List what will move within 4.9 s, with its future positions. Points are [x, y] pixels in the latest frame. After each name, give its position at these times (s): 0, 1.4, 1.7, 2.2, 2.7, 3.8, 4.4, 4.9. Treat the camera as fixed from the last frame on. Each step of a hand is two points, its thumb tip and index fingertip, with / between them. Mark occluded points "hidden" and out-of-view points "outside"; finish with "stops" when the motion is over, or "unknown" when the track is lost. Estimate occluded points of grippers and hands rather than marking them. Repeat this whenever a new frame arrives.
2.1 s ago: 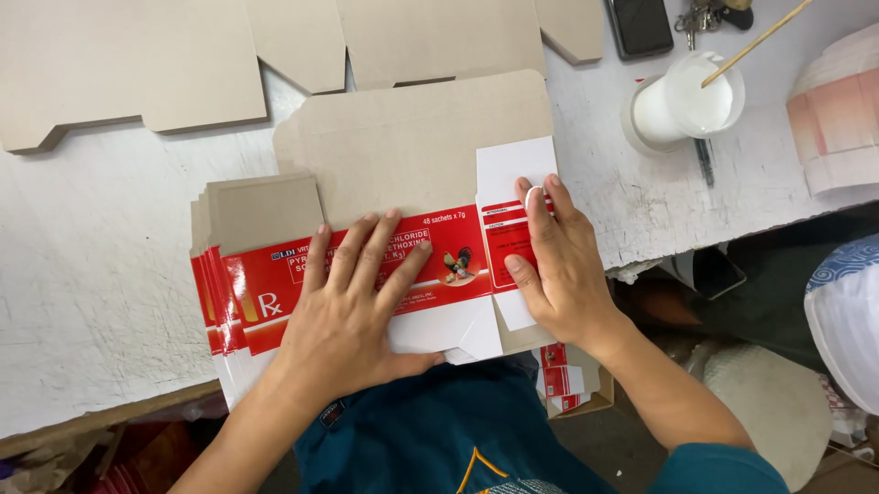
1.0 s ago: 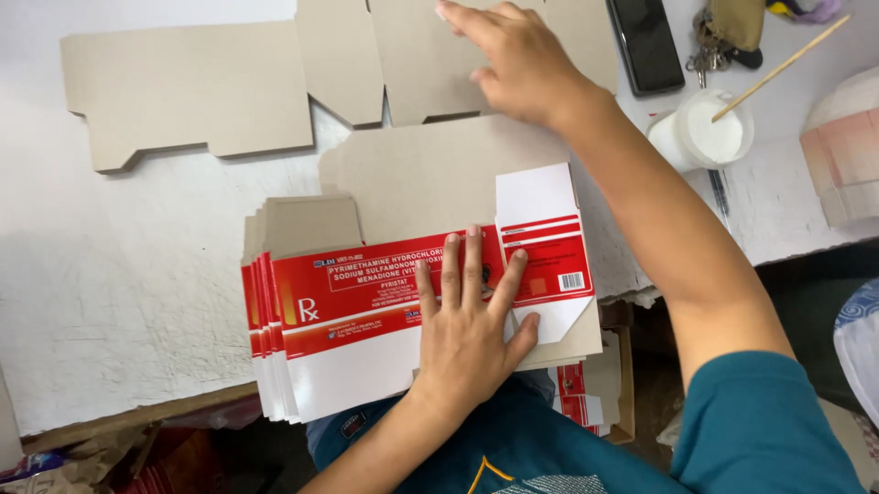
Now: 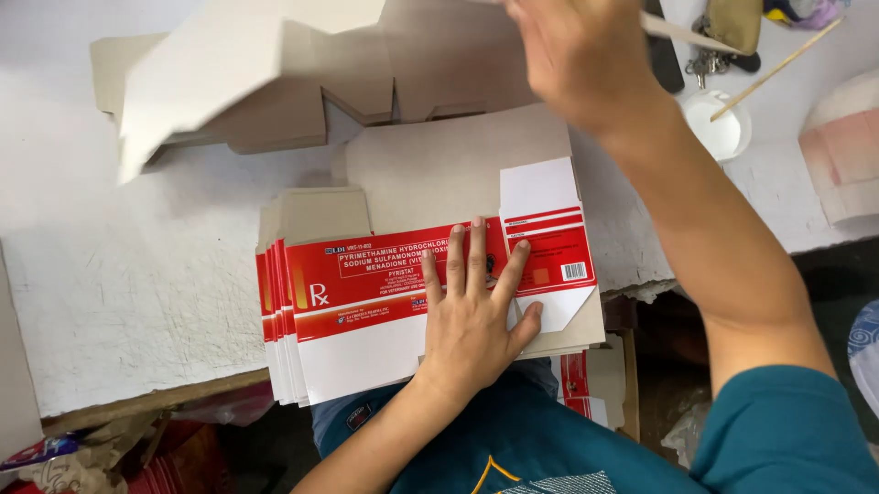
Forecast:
red and white printed carton blank: hidden [463, 262] [464, 256] [457, 254] [454, 249] stops
left hand: [536, 309]/[522, 246] [352, 331]/[346, 279] [375, 337]/[341, 278] [461, 361]/[435, 246] [465, 364]/[447, 257] [466, 367]/[448, 257] stops

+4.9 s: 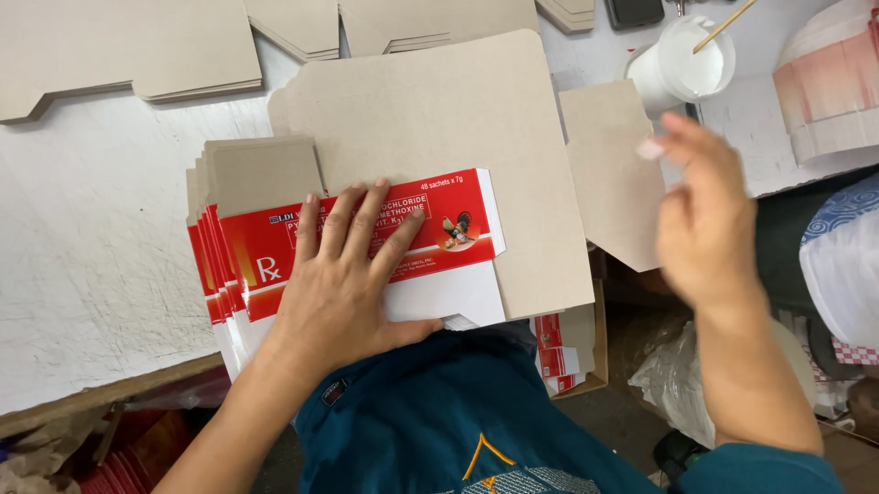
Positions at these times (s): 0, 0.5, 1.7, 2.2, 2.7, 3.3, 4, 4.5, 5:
red and white printed carton blank: [419, 195] [394, 202] [400, 208] [400, 208] [400, 208] hidden hidden hidden hidden
red and white printed carton blank: [357, 22] [357, 22] [357, 22] outside outside [389, 223] [399, 224] [425, 211] [419, 202]
left hand: [441, 331]/[417, 214] [436, 335]/[412, 214] [512, 274]/[497, 207] [510, 272]/[494, 206] [509, 272]/[494, 207] [504, 287]/[503, 242] [447, 291]/[434, 260] [334, 313]/[314, 250] [334, 319]/[290, 247]
right hand: [671, 198]/[640, 156] [512, 216]/[527, 143] [487, 49]/outside [442, 54]/outside outside [501, 262]/[485, 204] [497, 242]/[499, 171] [521, 209]/[543, 129] [480, 266]/[525, 145]

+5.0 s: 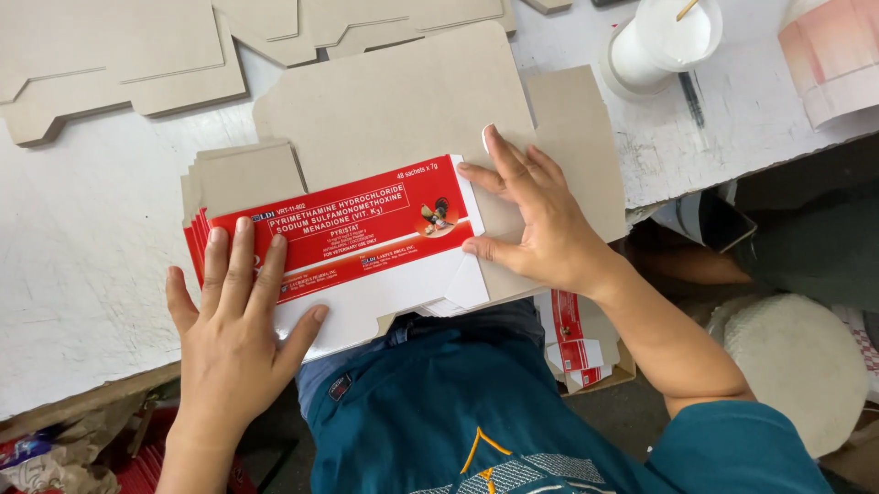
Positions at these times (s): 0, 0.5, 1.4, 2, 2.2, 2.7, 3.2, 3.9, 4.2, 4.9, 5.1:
red and white printed carton blank: [398, 192] [404, 184] [418, 186] [405, 186] [398, 185] [387, 188] [392, 186] [368, 192] [373, 189] [375, 198] [375, 198]
left hand: [322, 310]/[276, 243] [353, 305]/[301, 221] [433, 326]/[389, 203] [429, 318]/[397, 202] [427, 315]/[401, 203] [429, 319]/[398, 207] [430, 317]/[400, 207] [425, 321]/[396, 209] [428, 322]/[398, 210] [491, 254]/[470, 189] [493, 255]/[472, 191]
right hand: [462, 251]/[493, 127] [465, 258]/[492, 130] [637, 72]/[680, 41] [701, 81]/[680, 55] [544, 185]/[519, 165] [496, 182]/[467, 165] [584, 220]/[545, 190] [492, 205]/[498, 133] [488, 210]/[500, 136] [458, 40]/outside [400, 4]/outside

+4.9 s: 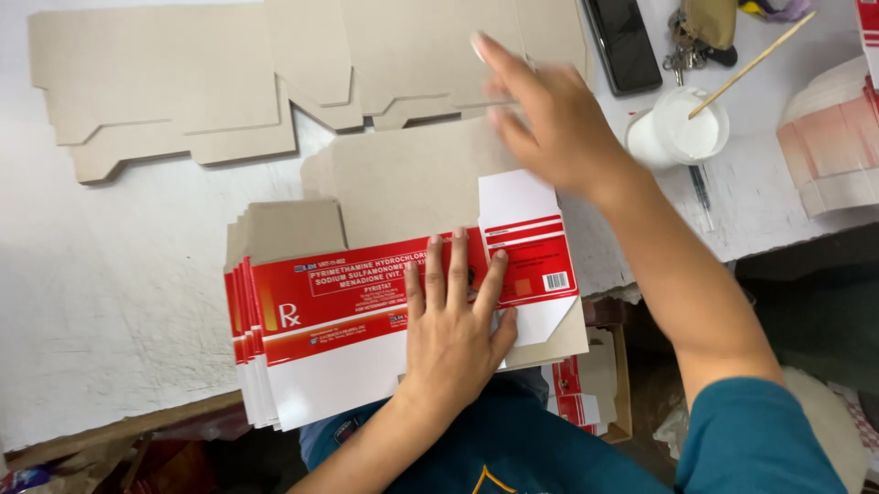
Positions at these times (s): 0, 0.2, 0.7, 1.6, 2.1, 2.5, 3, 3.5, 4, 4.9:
red and white printed carton blank: [357, 48] [357, 48] [367, 42] [341, 7] [409, 263] [412, 265] [425, 254] [435, 249] stops
left hand: [513, 314]/[498, 252] [514, 314]/[499, 253] [519, 312]/[504, 251] [516, 312]/[501, 251] [500, 308]/[500, 273] [467, 316]/[461, 289] [337, 345]/[311, 288] [354, 342]/[324, 282] [432, 371]/[414, 252] [445, 365]/[418, 263]
right hand: [496, 121]/[486, 45] [440, 80]/outside [446, 102]/[403, 3] [484, 9]/outside [511, 267]/[513, 206] [496, 271]/[493, 211] [511, 255]/[536, 177] [488, 292]/[524, 194] [521, 259]/[524, 189] [538, 285]/[505, 259]

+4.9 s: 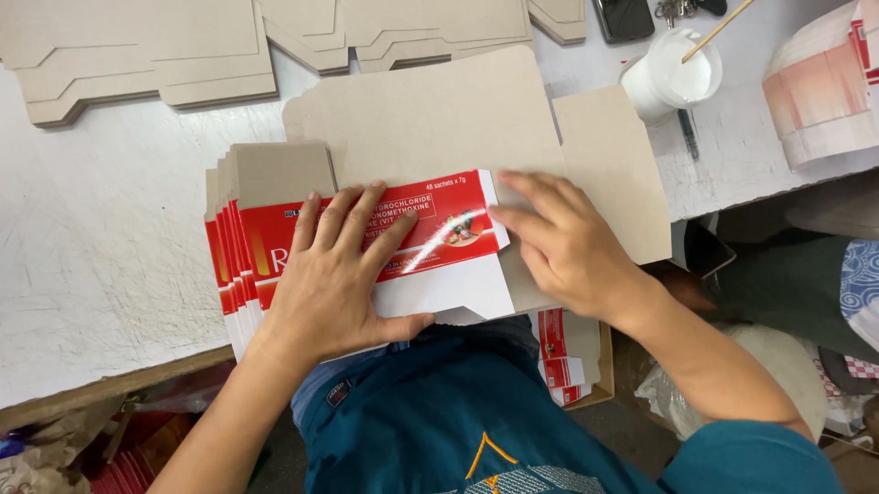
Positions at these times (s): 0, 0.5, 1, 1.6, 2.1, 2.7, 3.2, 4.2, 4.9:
red and white printed carton blank: [423, 199] [429, 198] [404, 198] [405, 201] [402, 200] [400, 208] [400, 208] hidden hidden
red and white printed carton blank: [357, 19] [357, 19] [357, 19] [357, 19] [357, 19] [357, 19] outside [387, 219] [419, 196]
left hand: [433, 320]/[404, 215] [426, 325]/[406, 216] [427, 327]/[405, 214] [401, 319]/[361, 213] [350, 292]/[288, 226] [515, 268]/[494, 198] [512, 269]/[495, 200] [475, 286]/[473, 252] [338, 301]/[311, 233]
right hand: [529, 236]/[496, 209] [652, 194]/[679, 129] [514, 218]/[533, 146] [503, 227]/[530, 151] [508, 230]/[531, 158] [509, 156]/[514, 70] [414, 66]/outside [493, 215]/[500, 139] [519, 204]/[553, 105]

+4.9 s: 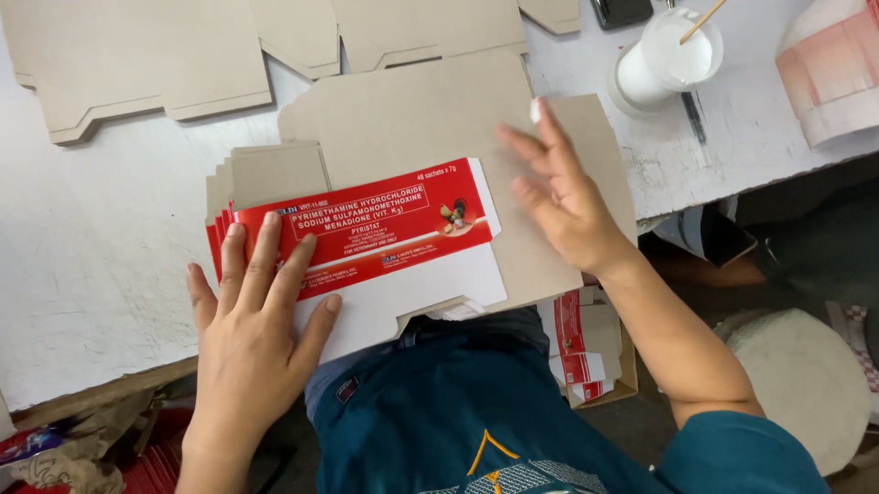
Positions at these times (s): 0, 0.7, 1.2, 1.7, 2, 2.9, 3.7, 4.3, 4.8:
red and white printed carton blank: [412, 199] [416, 197] [415, 198] [414, 197] [415, 198] [419, 194] [390, 204] [391, 203] [397, 209]
left hand: [337, 302]/[309, 240] [387, 303]/[336, 224] [426, 319]/[399, 218] [434, 319]/[398, 220] [434, 313]/[402, 221] [436, 317]/[407, 218] [425, 324]/[401, 221] [430, 325]/[402, 222] [502, 254]/[484, 187]
right hand: [506, 200]/[534, 102] [473, 240]/[495, 130] [504, 209]/[478, 168] [504, 209]/[476, 170] [512, 221]/[482, 185] [515, 200]/[485, 172] [509, 213]/[522, 142] [496, 218]/[516, 146] [534, 212]/[573, 141]

